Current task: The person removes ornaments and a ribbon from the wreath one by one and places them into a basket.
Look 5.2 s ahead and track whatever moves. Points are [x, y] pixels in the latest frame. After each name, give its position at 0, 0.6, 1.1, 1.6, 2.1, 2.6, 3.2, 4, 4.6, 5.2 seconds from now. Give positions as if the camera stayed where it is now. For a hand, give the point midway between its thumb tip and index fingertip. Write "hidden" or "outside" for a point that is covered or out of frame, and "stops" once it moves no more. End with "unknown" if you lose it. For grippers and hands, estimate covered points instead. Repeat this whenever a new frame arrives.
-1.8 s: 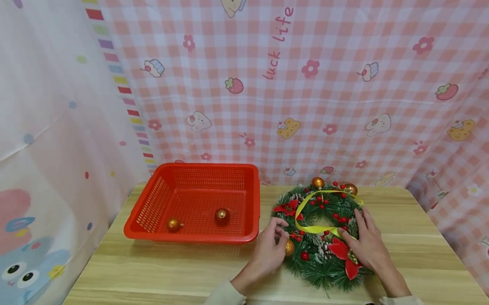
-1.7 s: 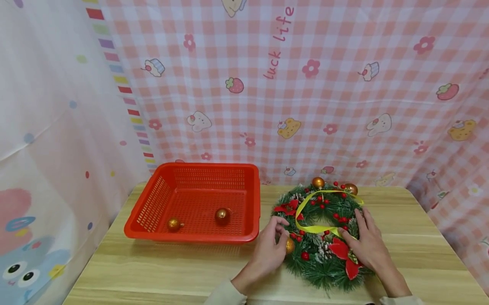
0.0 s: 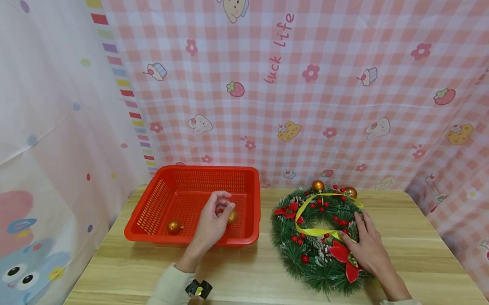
small matte gold bauble: [230, 216] [221, 216] [235, 233] stops
small shiny gold bauble: [318, 186] [318, 186] [318, 186] [318, 186] [314, 186] [310, 187] [310, 187] [301, 187] [286, 199] [286, 199]
large shiny copper bauble: [350, 193] [350, 193] [350, 193] [350, 193] [346, 191] [339, 189] [339, 189] [332, 188] [308, 187] [308, 187]
yellow satin ribbon: [298, 225] [298, 225] [298, 225] [298, 225] [299, 227] [299, 233] [299, 233] [300, 235] [306, 247] [306, 248]
left hand: [233, 199] [222, 197] [226, 200] [255, 208] [260, 210] stops

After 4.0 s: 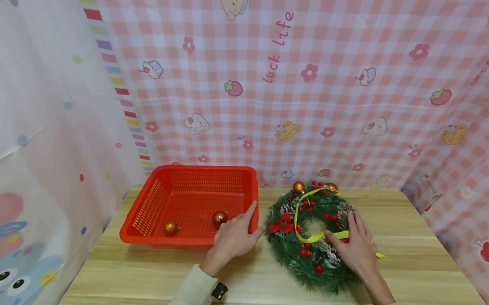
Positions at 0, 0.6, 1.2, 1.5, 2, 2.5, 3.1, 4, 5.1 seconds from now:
small shiny gold bauble: [299, 187] [284, 199] [284, 199] [284, 199] [282, 201] [280, 217] [280, 222] [280, 223] hidden
large shiny copper bauble: [330, 188] [306, 187] [307, 187] [306, 186] [299, 185] [281, 193] [277, 197] stops
yellow satin ribbon: [298, 235] [305, 247] [304, 248] [304, 247] [310, 242] [314, 240] [312, 241] [319, 238] [319, 238]
left hand: [259, 210] [259, 211] [258, 210] [259, 210] [259, 210] [258, 210] [259, 210] [281, 214] [290, 219]
right hand: [333, 217] [330, 217] [334, 229] [330, 226] [333, 221] [333, 219] [334, 217] [330, 217] [329, 219]

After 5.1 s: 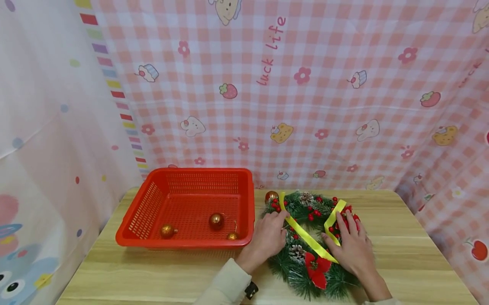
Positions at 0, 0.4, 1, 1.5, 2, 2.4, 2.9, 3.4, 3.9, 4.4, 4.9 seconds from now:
small shiny gold bauble: hidden hidden hidden hidden hidden hidden hidden [284, 207] [251, 204] [214, 212] [209, 216]
left hand: [285, 220] [283, 219] [291, 208] [295, 205] [296, 208] [295, 207] [298, 205] [291, 202] [260, 197] [224, 204] [219, 208]

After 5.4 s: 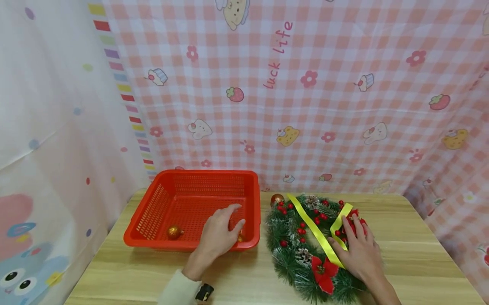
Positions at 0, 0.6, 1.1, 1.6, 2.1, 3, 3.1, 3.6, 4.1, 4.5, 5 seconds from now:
large shiny copper bauble: [277, 201] [268, 210] [266, 212] [266, 211] [264, 216] [264, 239] [264, 239] [264, 238] [267, 241] [274, 260] [280, 278]
yellow satin ribbon: [321, 239] [321, 237] [320, 237] [320, 236] [318, 232] [317, 231] [317, 231] [315, 229] [316, 229] [318, 235] [319, 239]
left hand: [242, 211] [260, 211] stops
right hand: [330, 223] [327, 220] [344, 225] [335, 231] [337, 226] [339, 222] [336, 227] [326, 229] [328, 225] stops

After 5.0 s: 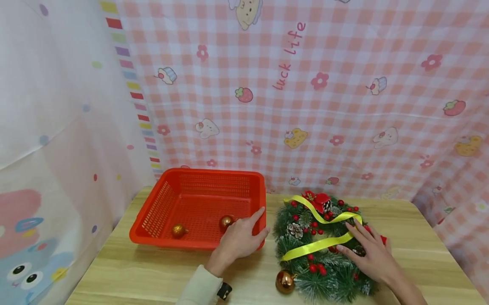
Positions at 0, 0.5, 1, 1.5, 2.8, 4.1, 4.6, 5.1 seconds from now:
large shiny copper bauble: [285, 281] [285, 277] [285, 277] [286, 276] [289, 272] [301, 261] [296, 252] [275, 231]
left hand: [265, 213] [265, 214] [268, 217] [289, 265] [296, 263] [308, 252] [304, 243] [281, 224]

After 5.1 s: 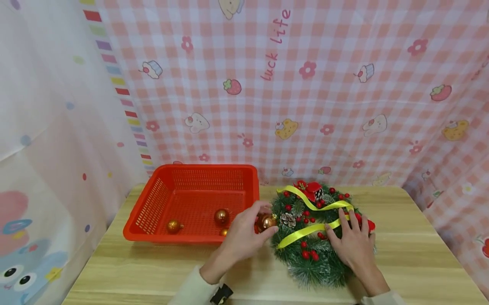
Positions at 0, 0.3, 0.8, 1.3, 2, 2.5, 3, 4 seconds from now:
large shiny copper bauble: [267, 223] [242, 213] [219, 212] [218, 215] [199, 224] [184, 232] stops
yellow satin ribbon: [317, 227] [317, 227] [317, 227] [317, 227] [317, 227] [317, 227] [318, 227] [320, 217]
left hand: [273, 215] [249, 205] [226, 204] [223, 205] [224, 204] [275, 211] [307, 218] [303, 209]

